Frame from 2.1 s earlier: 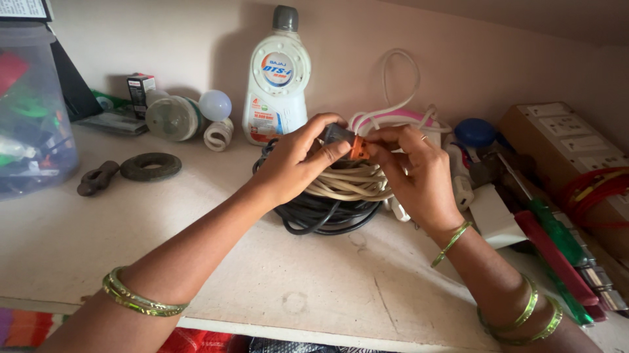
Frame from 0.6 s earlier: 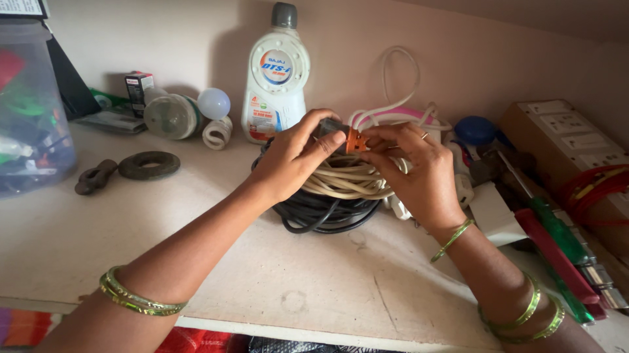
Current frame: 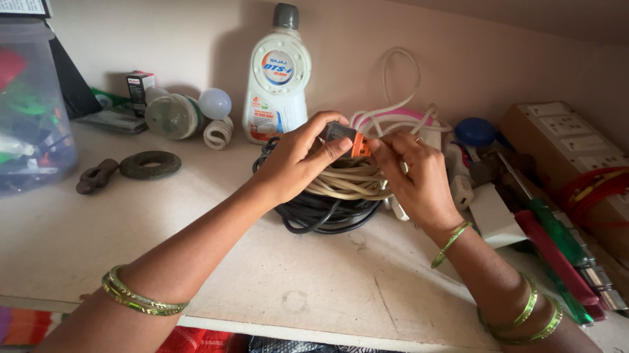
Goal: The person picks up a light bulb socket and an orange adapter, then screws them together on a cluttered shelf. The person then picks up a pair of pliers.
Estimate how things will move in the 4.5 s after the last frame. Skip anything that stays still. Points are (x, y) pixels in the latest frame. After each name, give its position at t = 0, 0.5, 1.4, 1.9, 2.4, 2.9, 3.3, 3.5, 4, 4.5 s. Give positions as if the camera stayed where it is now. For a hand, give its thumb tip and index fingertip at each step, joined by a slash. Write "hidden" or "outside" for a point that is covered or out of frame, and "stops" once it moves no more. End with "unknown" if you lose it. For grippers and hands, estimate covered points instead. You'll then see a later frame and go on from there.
black bulb socket with orange cap: (348, 140) (346, 139) (347, 140) (346, 140) (348, 140) (348, 141) (348, 142) (351, 141) (353, 154) (331, 130)
left hand: (348, 141)/(345, 124) (342, 136)/(337, 123) (344, 137)/(337, 124) (347, 138)/(341, 124) (346, 137)/(338, 124) (353, 149)/(341, 124) (355, 155)/(346, 124) (356, 158)/(346, 123) (342, 172)/(362, 135) (335, 148)/(337, 112)
right hand: (372, 147)/(377, 146) (365, 159)/(368, 132) (365, 157)/(370, 133) (367, 149)/(377, 137) (367, 158)/(371, 136) (366, 160)/(374, 144) (369, 162)/(379, 152) (368, 161)/(376, 143) (373, 166)/(371, 142) (363, 163)/(368, 142)

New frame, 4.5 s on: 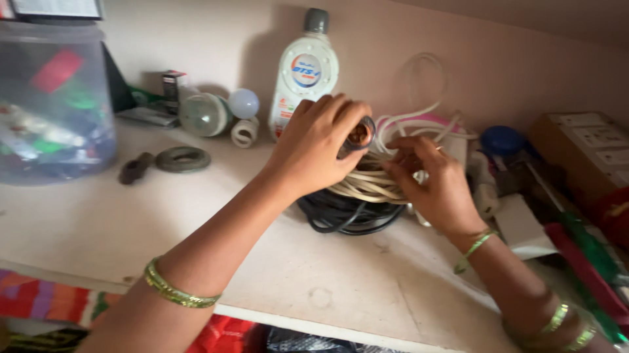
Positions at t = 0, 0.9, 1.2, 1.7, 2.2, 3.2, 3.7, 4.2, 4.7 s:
black bulb socket with orange cap: (359, 133) (190, 150) (195, 151) (195, 112) (191, 139) (192, 151) (194, 152) (196, 153) (189, 148)
left hand: (361, 151)/(366, 116) (200, 147)/(181, 116) (202, 153)/(186, 136) (199, 114)/(186, 116) (205, 145)/(181, 127) (197, 146)/(189, 134) (191, 143)/(193, 133) (199, 152)/(192, 123) (272, 116)/(261, 78)
right hand: (388, 166)/(394, 146) (396, 172)/(393, 159) (396, 174)/(394, 162) (394, 173)/(393, 164) (396, 175)/(394, 167) (394, 174)/(392, 166) (395, 173)/(393, 166) (395, 174)/(393, 166) (414, 159)/(412, 148)

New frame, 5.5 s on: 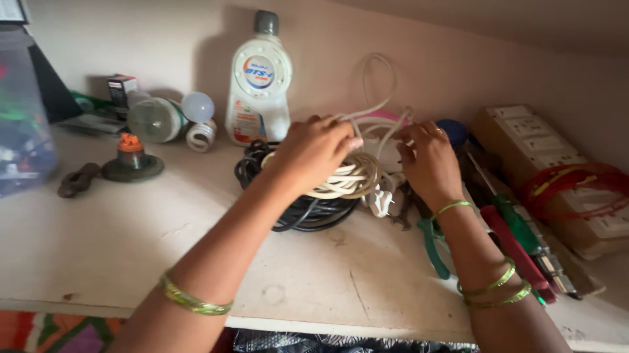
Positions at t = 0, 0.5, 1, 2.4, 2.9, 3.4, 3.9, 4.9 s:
small white plug adapter: hidden hidden hidden (378, 147) (184, 81) (97, 137) (104, 150) (98, 154)
left hand: (360, 142)/(345, 141) (391, 167)/(380, 164) (395, 185)/(389, 179) (371, 166)/(371, 126) (206, 97)/(172, 86) (111, 151)/(81, 148) (112, 153)/(88, 139) (138, 147)/(124, 117)
right hand: (403, 148)/(399, 138) (421, 194)/(417, 184) (431, 191)/(443, 179) (403, 133)/(397, 128) (397, 139)/(393, 138) (391, 145)/(390, 142) (391, 151)/(389, 143) (386, 155)/(385, 145)

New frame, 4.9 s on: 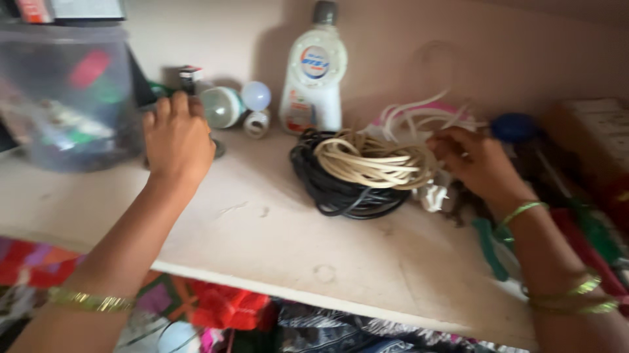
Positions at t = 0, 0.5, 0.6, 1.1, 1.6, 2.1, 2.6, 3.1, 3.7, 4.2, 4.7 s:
green-handled long-nose pliers: (490, 233) (490, 233) (490, 233) (487, 232) (490, 208) (497, 154) (458, 132) (452, 125) (456, 111) (424, 115) (241, 151)
left hand: (205, 135)/(195, 108) (429, 165)/(430, 165) (450, 171)/(452, 170) (436, 205)/(436, 207) (441, 201)/(442, 203) (473, 182)/(466, 135) (437, 147)/(435, 133) (429, 137)/(430, 125) (433, 135)/(431, 128) (416, 117)/(407, 111) (251, 139)/(256, 145)
right hand: (436, 148)/(436, 139) (471, 164)/(477, 157) (473, 180)/(481, 172) (459, 197)/(472, 194) (465, 164)/(476, 161) (490, 108)/(503, 95) (447, 111)/(441, 112) (448, 116)/(438, 128) (459, 116)/(444, 123) (440, 128)/(426, 100) (377, 171)/(371, 135)

